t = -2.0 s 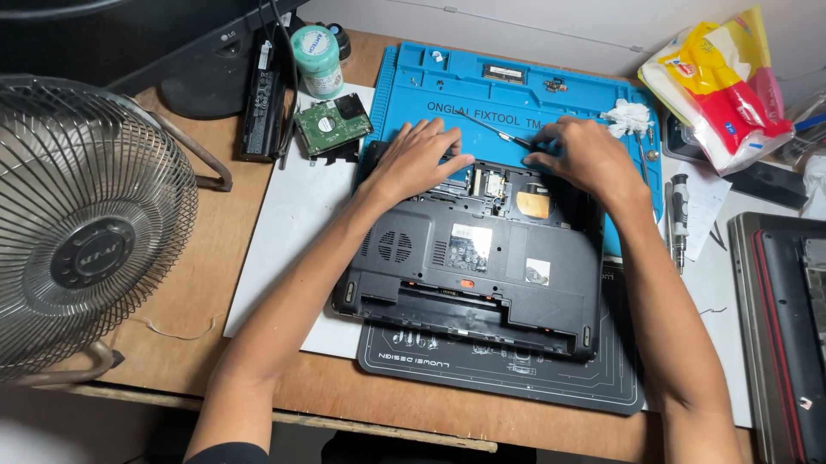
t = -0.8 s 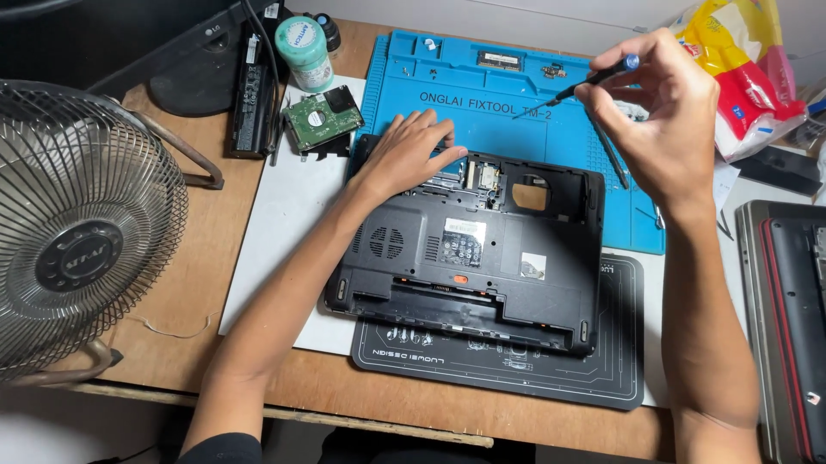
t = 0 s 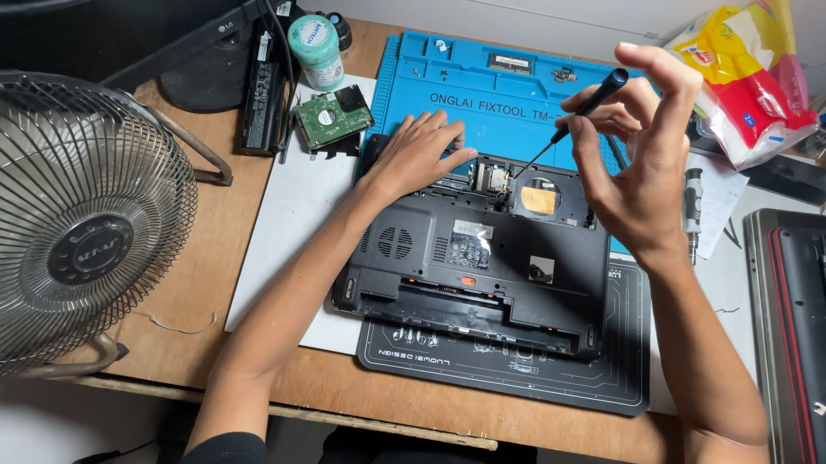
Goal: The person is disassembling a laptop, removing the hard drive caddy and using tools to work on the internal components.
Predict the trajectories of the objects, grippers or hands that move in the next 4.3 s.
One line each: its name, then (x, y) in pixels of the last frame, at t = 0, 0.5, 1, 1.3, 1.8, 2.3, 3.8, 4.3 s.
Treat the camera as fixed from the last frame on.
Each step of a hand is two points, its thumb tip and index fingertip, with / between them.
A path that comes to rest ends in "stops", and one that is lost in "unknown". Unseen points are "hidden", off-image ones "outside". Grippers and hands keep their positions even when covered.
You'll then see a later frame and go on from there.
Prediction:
black precision screwdriver with blue cap: (568, 128) (606, 76) (540, 131) (539, 125) (519, 135) (530, 146) stops
metal tweezers: (679, 224) (679, 224) (679, 224) (679, 224) (679, 224) hidden (689, 213) (748, 213)
left hand: (473, 153)/(452, 152) (474, 153)/(454, 152) (469, 154)/(452, 152) (469, 153)/(452, 152) (469, 154)/(453, 152) (476, 154)/(459, 154) (495, 182)/(498, 171) (496, 181)/(498, 170)
right hand: (577, 115)/(626, 61) (604, 87)/(617, 37) (545, 149)/(532, 122) (542, 139)/(537, 124) (535, 149)/(526, 138) (603, 123)/(596, 109) (705, 238)/(717, 220) (772, 209)/outside

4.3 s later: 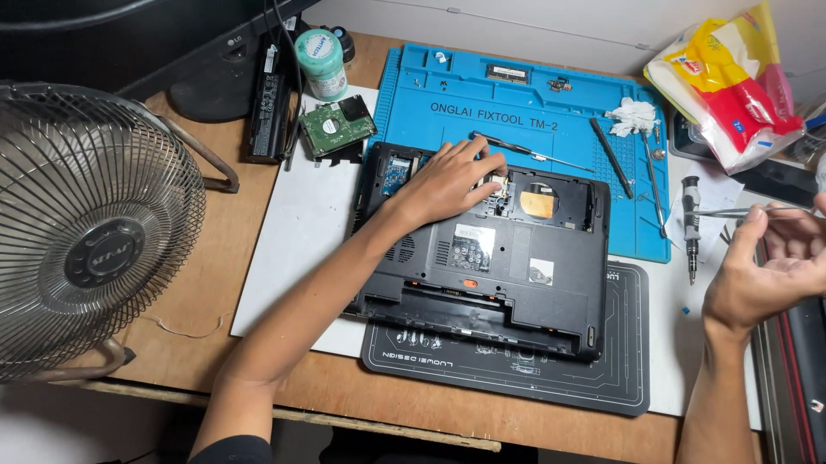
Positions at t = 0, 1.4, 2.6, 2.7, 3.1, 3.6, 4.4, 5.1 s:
metal tweezers: (741, 213) (559, 208) (544, 198) (545, 198) (539, 198) stops
right hand: (765, 210)/(817, 198) (562, 215)/(563, 209) (549, 209)/(557, 201) (548, 208)/(556, 198) (547, 208)/(545, 197) (553, 214)/(542, 203) (545, 213)/(538, 199) (545, 211)/(540, 195)

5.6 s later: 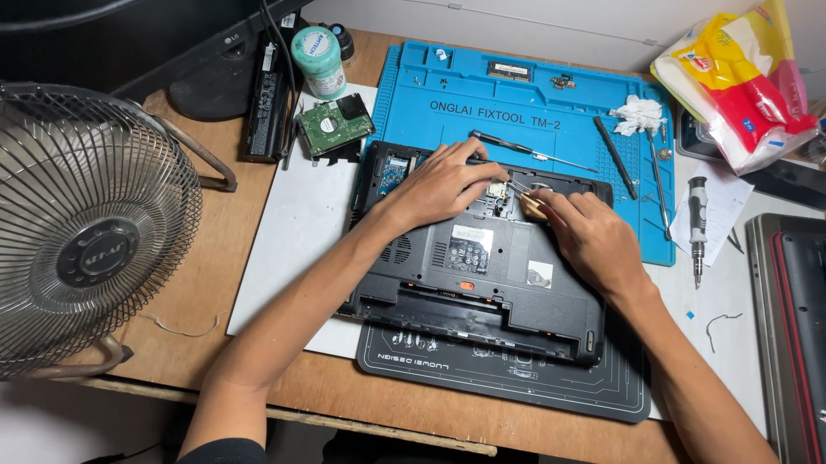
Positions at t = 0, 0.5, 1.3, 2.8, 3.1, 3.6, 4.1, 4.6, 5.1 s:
metal tweezers: (532, 197) (530, 197) (532, 197) (543, 201) (537, 201) (529, 211) (515, 202) (520, 213) (548, 219)
right hand: (544, 212)/(537, 197) (547, 212)/(535, 199) (545, 209)/(535, 198) (557, 220)/(547, 198) (552, 225)/(539, 198) (551, 234)/(538, 220) (540, 219)/(529, 211) (545, 235)/(528, 215) (554, 231)/(543, 210)

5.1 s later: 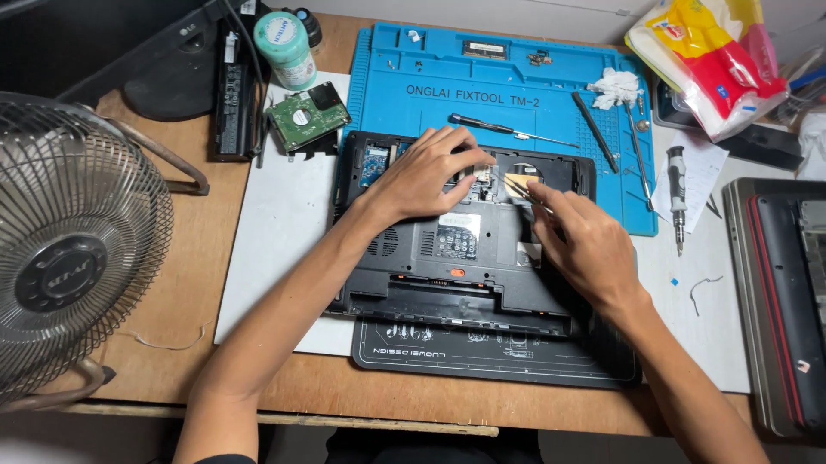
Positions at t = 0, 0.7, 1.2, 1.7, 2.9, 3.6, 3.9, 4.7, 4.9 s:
black precision screwdriver with blue cap: (511, 131) (511, 131) (511, 131) (501, 121) (554, 91) (555, 94) (554, 95) (552, 97) (548, 99)
metal tweezers: (534, 200) (612, 176) (609, 178) (605, 180) hidden hidden hidden hidden hidden
left hand: (472, 178)/(488, 172) (471, 181)/(489, 176) (468, 181)/(488, 176) (468, 181)/(489, 177) (471, 180)/(487, 168) (474, 176)/(484, 164) (475, 175)/(484, 160) (472, 168)/(477, 156) (471, 168)/(476, 156)
right hand: (541, 210)/(528, 190) (611, 189)/(624, 181) (514, 133)/(509, 122) (506, 128)/(499, 121) (552, 90)/(579, 36) (560, 87)/(619, 41) (559, 88)/(617, 42) (559, 89)/(616, 46) (550, 90)/(607, 49)

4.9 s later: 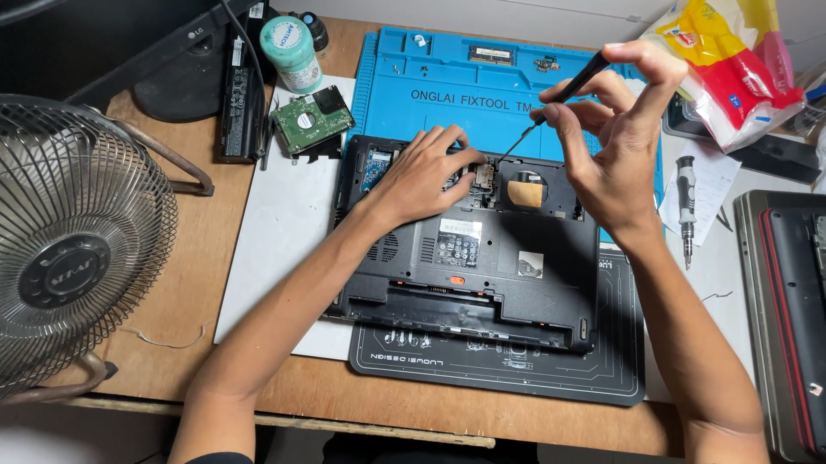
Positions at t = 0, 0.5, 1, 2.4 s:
black precision screwdriver with blue cap: (549, 110) (539, 110) (541, 109) (528, 113)
right hand: (552, 101)/(609, 61) (539, 105)/(591, 67) (540, 103)/(593, 64) (546, 85)/(570, 73)

